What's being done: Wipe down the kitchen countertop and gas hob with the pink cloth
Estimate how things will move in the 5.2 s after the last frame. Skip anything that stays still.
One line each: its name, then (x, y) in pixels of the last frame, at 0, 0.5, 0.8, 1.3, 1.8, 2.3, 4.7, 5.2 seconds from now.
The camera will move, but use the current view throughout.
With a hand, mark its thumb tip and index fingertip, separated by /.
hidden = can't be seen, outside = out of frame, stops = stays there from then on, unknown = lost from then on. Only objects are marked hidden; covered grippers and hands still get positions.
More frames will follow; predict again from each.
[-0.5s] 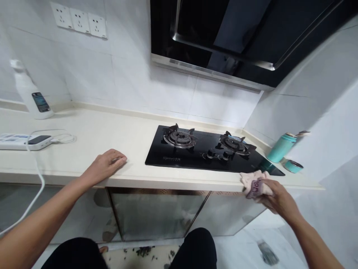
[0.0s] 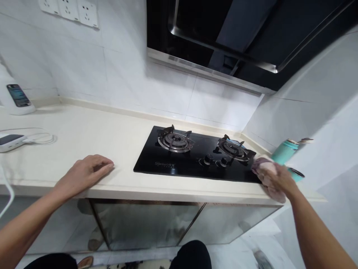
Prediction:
pink cloth: (267, 175) (255, 167) (240, 174) (210, 171) (203, 169) (215, 153) (235, 162) (218, 154)
right hand: (268, 168)/(276, 166) (246, 164)/(248, 165) (235, 177)/(237, 173) (198, 171)/(202, 171) (210, 160)/(212, 158) (212, 151)/(213, 147) (231, 154)/(229, 152) (215, 151)/(215, 150)

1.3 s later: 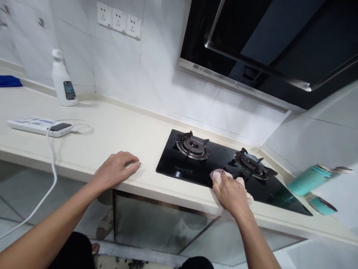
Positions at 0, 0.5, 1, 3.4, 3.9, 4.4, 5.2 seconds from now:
pink cloth: (228, 183) (223, 180) (233, 165) (253, 178) (234, 166) (223, 154) (216, 165)
right hand: (215, 181)/(220, 182) (233, 172)/(232, 170) (230, 162)/(231, 159) (250, 169)/(247, 167) (231, 162)/(231, 161) (217, 150)/(219, 147) (214, 166)/(213, 161)

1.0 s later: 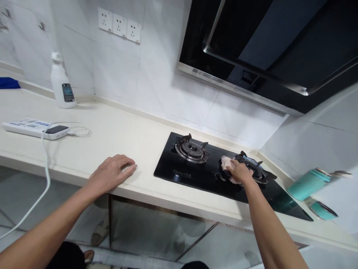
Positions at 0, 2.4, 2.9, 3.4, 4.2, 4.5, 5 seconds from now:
pink cloth: (232, 168) (253, 181) (234, 169) (222, 156) (215, 167) (213, 167) (213, 162)
right hand: (228, 165)/(230, 161) (249, 171)/(246, 170) (230, 165)/(230, 164) (216, 153)/(218, 150) (213, 169)/(212, 164) (207, 162)/(212, 163) (209, 160)/(212, 161)

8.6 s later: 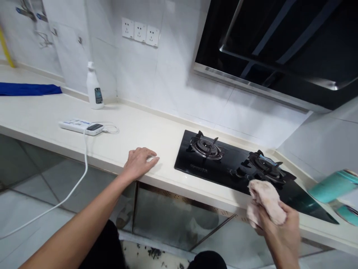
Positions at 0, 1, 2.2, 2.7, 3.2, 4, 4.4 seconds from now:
pink cloth: (211, 181) (189, 155) hidden hidden (236, 208) (194, 185) (199, 187)
left hand: (158, 158)/(156, 158) (158, 158)/(157, 157) (154, 154)/(151, 156) (156, 156)/(152, 156) (160, 158)/(156, 158) (161, 158)/(161, 154) (215, 205)/(215, 173)

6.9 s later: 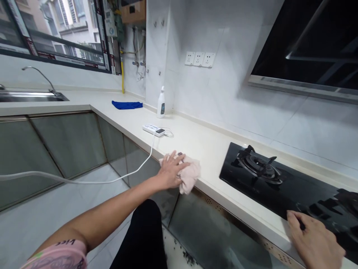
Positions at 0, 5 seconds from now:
pink cloth: (183, 171) (215, 149)
left hand: (179, 179)/(189, 164) (228, 154)/(224, 147)

